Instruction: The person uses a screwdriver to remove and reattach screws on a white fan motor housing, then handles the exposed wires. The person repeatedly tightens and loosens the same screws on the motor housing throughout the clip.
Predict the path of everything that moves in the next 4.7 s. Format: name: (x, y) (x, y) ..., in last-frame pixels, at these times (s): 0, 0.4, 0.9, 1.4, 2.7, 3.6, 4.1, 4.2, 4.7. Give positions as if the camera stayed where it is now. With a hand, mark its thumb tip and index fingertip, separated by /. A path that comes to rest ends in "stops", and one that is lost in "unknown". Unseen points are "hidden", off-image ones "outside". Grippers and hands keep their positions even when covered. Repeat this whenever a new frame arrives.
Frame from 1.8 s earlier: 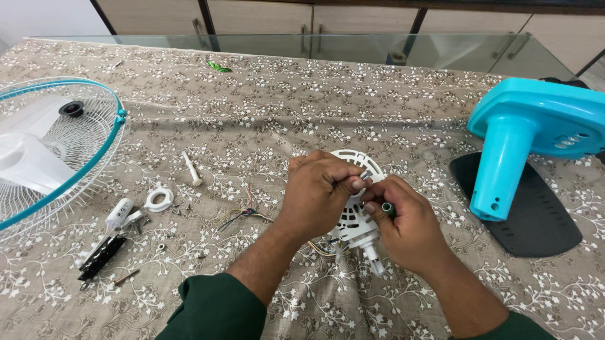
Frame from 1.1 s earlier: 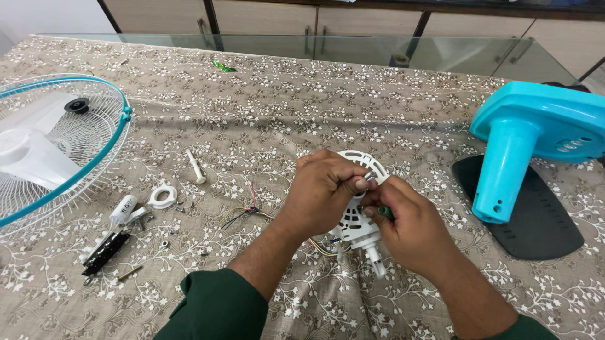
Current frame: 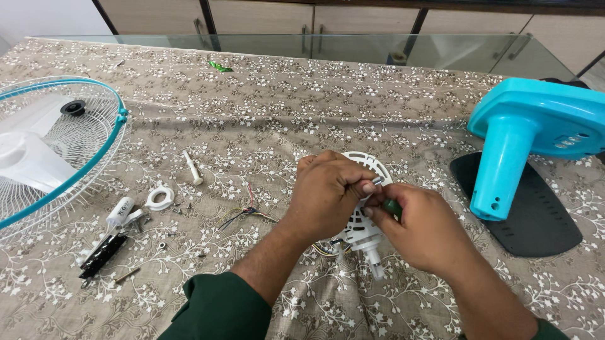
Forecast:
green screwdriver: (389, 206) (390, 196) (392, 198) (403, 197) (401, 193) (393, 197) (389, 189) (379, 193) (385, 188)
right hand: (368, 211)/(373, 203) (366, 207)/(370, 213) (369, 210)/(373, 216) (378, 205)/(379, 199) (393, 195)/(409, 181) (381, 198)/(408, 178) (380, 192)/(403, 171) (373, 205)/(387, 181) (371, 193)/(395, 176)

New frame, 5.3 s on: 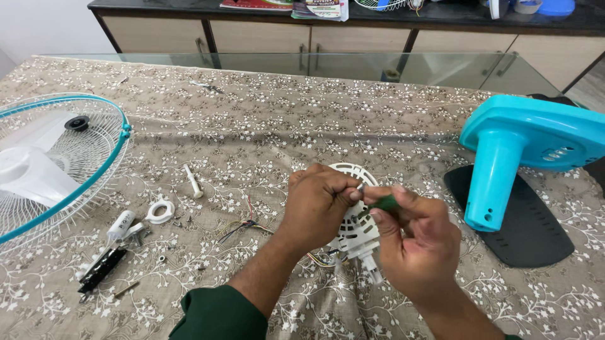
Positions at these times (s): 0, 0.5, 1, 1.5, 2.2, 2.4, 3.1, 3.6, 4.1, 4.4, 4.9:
white fan motor housing: (345, 208) (351, 211) (347, 210) (348, 212) (362, 222) (364, 227) (364, 229) (364, 227) (352, 224) (333, 226) (326, 227)
green screwdriver: (381, 204) (389, 199) (392, 203) (404, 216) (416, 268) (411, 269) (424, 270) (406, 264) (394, 253) (387, 248) (369, 240)
left hand: (359, 191)/(360, 196) (369, 198)/(369, 200) (364, 192)/(362, 193) (367, 194)/(366, 197) (419, 237)/(409, 235) (416, 240)/(409, 238) (408, 242)/(408, 241) (415, 243)/(408, 237) (370, 223)/(372, 227) (336, 227)/(338, 228) (332, 249)/(306, 189)
right hand: (372, 213)/(394, 194) (373, 200)/(404, 187) (379, 210)/(418, 194) (392, 214)/(445, 208) (418, 291)/(419, 263) (413, 291)/(415, 269) (418, 281)/(430, 259) (414, 283)/(421, 280) (412, 249)/(412, 273) (351, 274)/(374, 244) (338, 270)/(348, 232)

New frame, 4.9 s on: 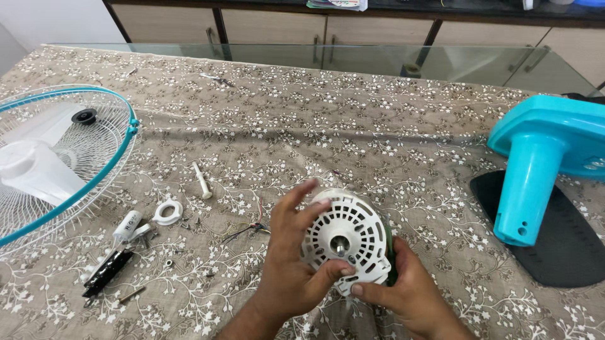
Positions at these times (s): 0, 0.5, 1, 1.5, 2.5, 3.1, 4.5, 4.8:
white fan motor housing: (345, 238) (341, 239) (329, 233) (339, 212) (347, 196) (322, 189) stops
green screwdriver: (389, 250) (389, 265) (382, 274) (400, 260) (388, 277) (387, 277) (324, 307) (338, 310)
left hand: (355, 267)/(327, 199) (352, 264)/(333, 228) (336, 259)/(330, 239) (329, 220)/(306, 188) (340, 229)/(334, 177) (313, 244)/(301, 191) (222, 287)/(218, 283) (266, 302)/(263, 290)
right hand: (356, 283)/(366, 240) (352, 295)/(365, 246) (350, 302)/(359, 253) (368, 271)/(383, 255) (359, 296)/(383, 246) (361, 285)/(370, 255) (306, 306)/(313, 290) (323, 322)/(323, 289)

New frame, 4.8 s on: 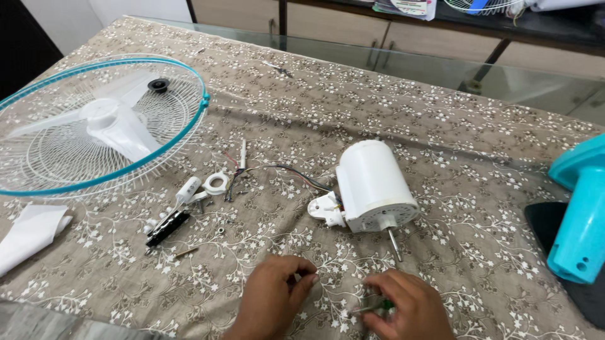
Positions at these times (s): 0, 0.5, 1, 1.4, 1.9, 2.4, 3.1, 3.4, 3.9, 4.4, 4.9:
white fan motor housing: (374, 187) (374, 187) (374, 187) (374, 187) (374, 187) (378, 182) (380, 182) (384, 183) (407, 211) (411, 206) (410, 206)
green screwdriver: (380, 305) (532, 281) (534, 296) stops
left hand: (313, 282)/(311, 271) (364, 281)/(367, 273) (390, 298)/(386, 267) (396, 299)/(381, 250) (378, 260)/(379, 222) (389, 234)/(399, 220) (386, 218)/(397, 211) (395, 198)/(395, 182) (431, 233)/(424, 195) (432, 219)/(431, 190) (430, 203)/(429, 195)
right hand: (361, 313)/(365, 283) (525, 297)/(524, 274) (405, 313)/(401, 291) (405, 303)/(401, 298) (421, 268)/(425, 266) (421, 266)/(425, 266) (422, 267)/(428, 267) (423, 266)/(428, 270) (426, 266)/(429, 268) (428, 270)/(432, 269) (439, 264)/(440, 264)

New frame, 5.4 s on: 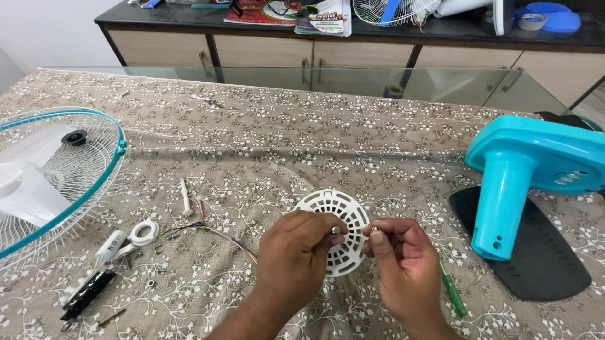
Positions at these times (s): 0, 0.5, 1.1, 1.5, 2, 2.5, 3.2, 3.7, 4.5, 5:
white fan motor housing: (329, 231) (333, 231) (332, 229) (334, 235) (337, 239) (342, 242) stops
small metal screw: (374, 229) (365, 245) (388, 227) (381, 239) (364, 254) (363, 263) hidden hidden (360, 265) (360, 262)
left hand: (339, 233)/(341, 229) (346, 231)/(342, 229) (349, 225)/(340, 227) (355, 232)/(347, 230) (355, 232)/(352, 233) (365, 242)/(357, 240) stops
right hand: (377, 236)/(375, 228) (366, 249)/(368, 241) (393, 232)/(391, 219) (380, 243)/(384, 237) (366, 259)/(370, 252) (364, 265)/(372, 261) (368, 266)/(373, 261) (363, 265)/(366, 258) (362, 272)/(372, 261) (362, 267)/(373, 261)

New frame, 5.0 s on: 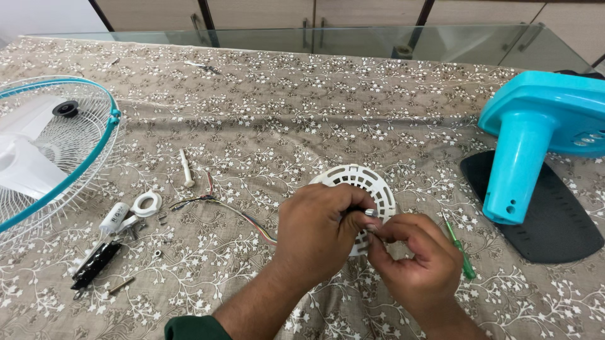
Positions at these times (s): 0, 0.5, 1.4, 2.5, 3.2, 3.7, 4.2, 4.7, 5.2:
green screwdriver: (459, 248) (459, 248) (459, 248) (462, 237) (426, 193) (408, 193) (412, 200) (403, 206) (398, 216)
right hand: (371, 237)/(382, 231) (374, 243)/(381, 234) (370, 240)/(375, 229) (455, 249)/(460, 222) (412, 201)/(408, 188) (387, 203)/(401, 180) (386, 205)/(442, 154) (387, 208)/(415, 168) (399, 210)/(408, 196)

